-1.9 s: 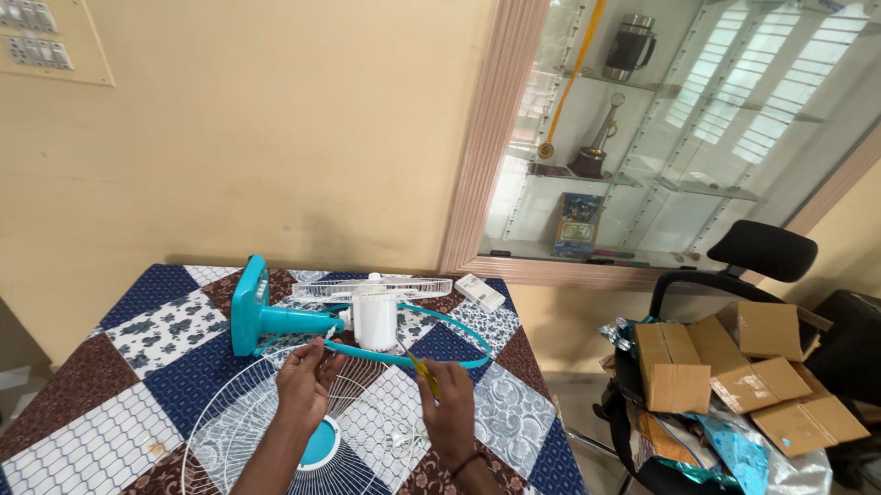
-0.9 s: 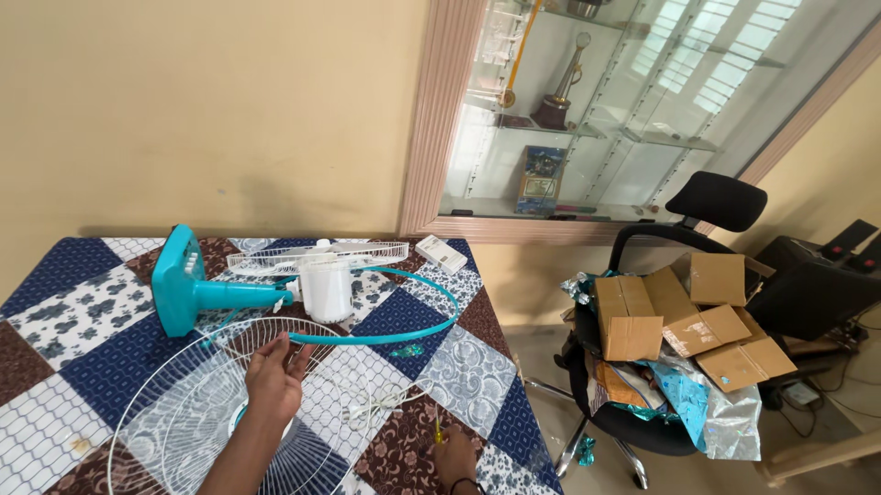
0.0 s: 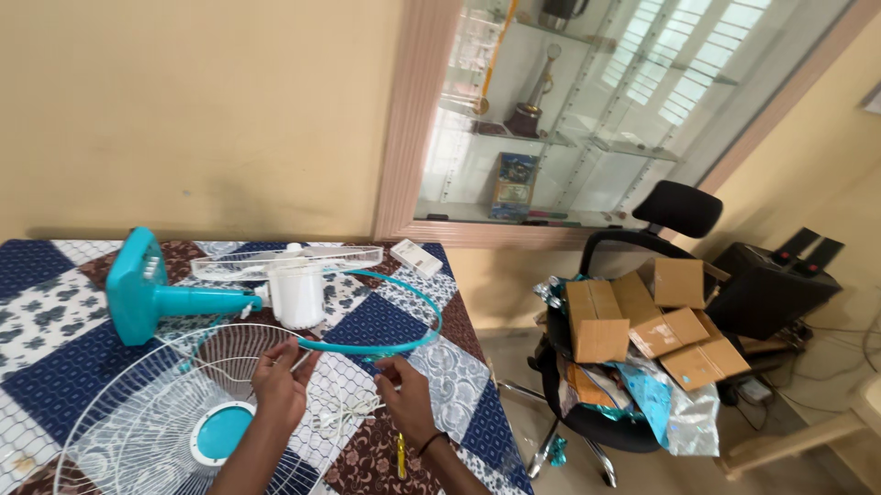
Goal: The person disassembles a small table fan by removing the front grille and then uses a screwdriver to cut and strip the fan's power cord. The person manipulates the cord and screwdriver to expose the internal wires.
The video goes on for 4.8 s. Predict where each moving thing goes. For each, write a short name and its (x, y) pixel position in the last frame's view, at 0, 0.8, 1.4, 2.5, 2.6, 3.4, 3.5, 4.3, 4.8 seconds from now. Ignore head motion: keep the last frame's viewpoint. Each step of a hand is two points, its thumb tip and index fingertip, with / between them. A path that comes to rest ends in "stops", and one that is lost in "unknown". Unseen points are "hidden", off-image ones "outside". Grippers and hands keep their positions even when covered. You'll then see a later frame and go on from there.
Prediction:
teal plastic fan rim ring: (366, 312) (361, 332) (374, 328) (355, 341) (356, 340) (325, 388) (328, 385) (341, 381) (325, 393)
left hand: (291, 343)/(289, 346) (294, 384)/(295, 386) (313, 378)/(312, 382) (263, 393)/(267, 393) (261, 396)/(268, 396) (200, 460)/(218, 439) (197, 463)/(215, 444) (229, 391)/(240, 400) (187, 379)/(206, 388)
right hand: (378, 378)/(377, 368) (312, 390)/(317, 383) (331, 394)/(331, 389) (423, 446)/(427, 449) (424, 446)/(429, 442) (402, 403)/(403, 403) (410, 405)/(412, 397) (431, 396)/(430, 402) (441, 398)/(443, 389)

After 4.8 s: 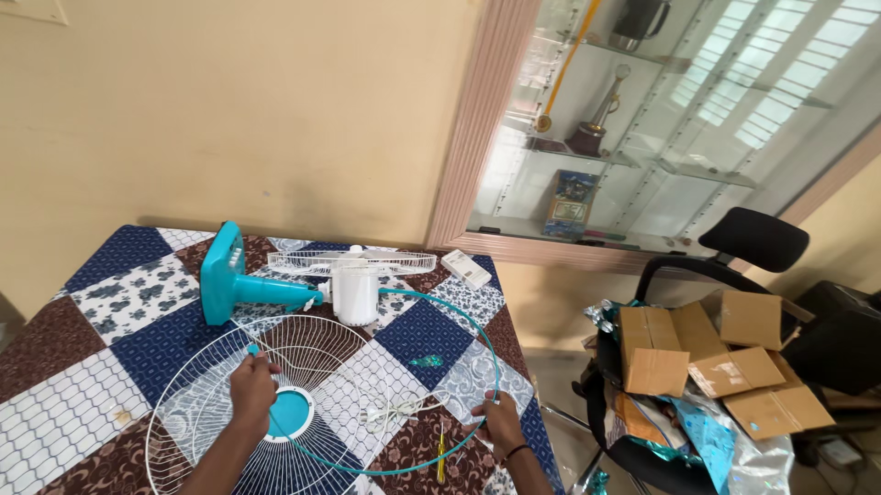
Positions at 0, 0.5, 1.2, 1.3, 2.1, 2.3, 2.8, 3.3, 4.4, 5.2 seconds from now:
teal plastic fan rim ring: (377, 384) (425, 367) (450, 344) (452, 341) (504, 323) (487, 322) (441, 318) (424, 326) (405, 332) (416, 287)
left hand: (262, 356)/(276, 366) (312, 354)/(303, 344) (311, 364)/(313, 349) (313, 362)/(316, 348) (328, 350)/(305, 330) (313, 317)/(276, 299) (314, 296)/(273, 251) (311, 296)/(294, 263) (285, 329)/(285, 334) (326, 370)/(338, 374)
right hand: (486, 403)/(488, 395) (531, 426)/(534, 412) (555, 433)/(563, 421) (556, 434)/(568, 422) (596, 442)/(604, 430) (588, 433)/(599, 422) (552, 399)/(559, 385) (540, 387)/(543, 375) (519, 372)/(521, 359) (377, 387)/(378, 388)

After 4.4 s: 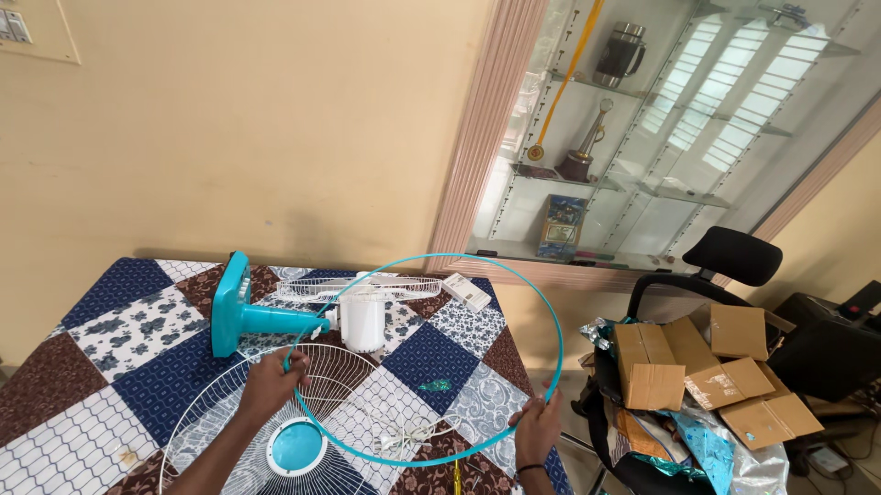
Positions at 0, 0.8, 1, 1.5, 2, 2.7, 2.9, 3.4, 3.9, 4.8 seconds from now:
teal plastic fan rim ring: (427, 359) (434, 314) (415, 335) (463, 362) (506, 345) (471, 386) (464, 396) (460, 392) (453, 395) (454, 396)
left hand: (307, 360)/(306, 365) (348, 401)/(359, 404) (363, 413)/(359, 423) (361, 409)/(354, 394) (412, 393)/(404, 375) (421, 426)/(406, 430) (421, 441)/(396, 428) (433, 459)/(415, 432) (408, 461)/(412, 444) (341, 471)/(334, 458)
right hand: (541, 396)/(541, 383) (401, 416)/(399, 417) (421, 426)/(416, 431) (514, 447)/(525, 442) (542, 446)/(557, 439) (545, 437)/(545, 433) (529, 433)/(529, 428) (510, 435)/(515, 422) (492, 451)/(500, 447) (443, 477)/(436, 460)

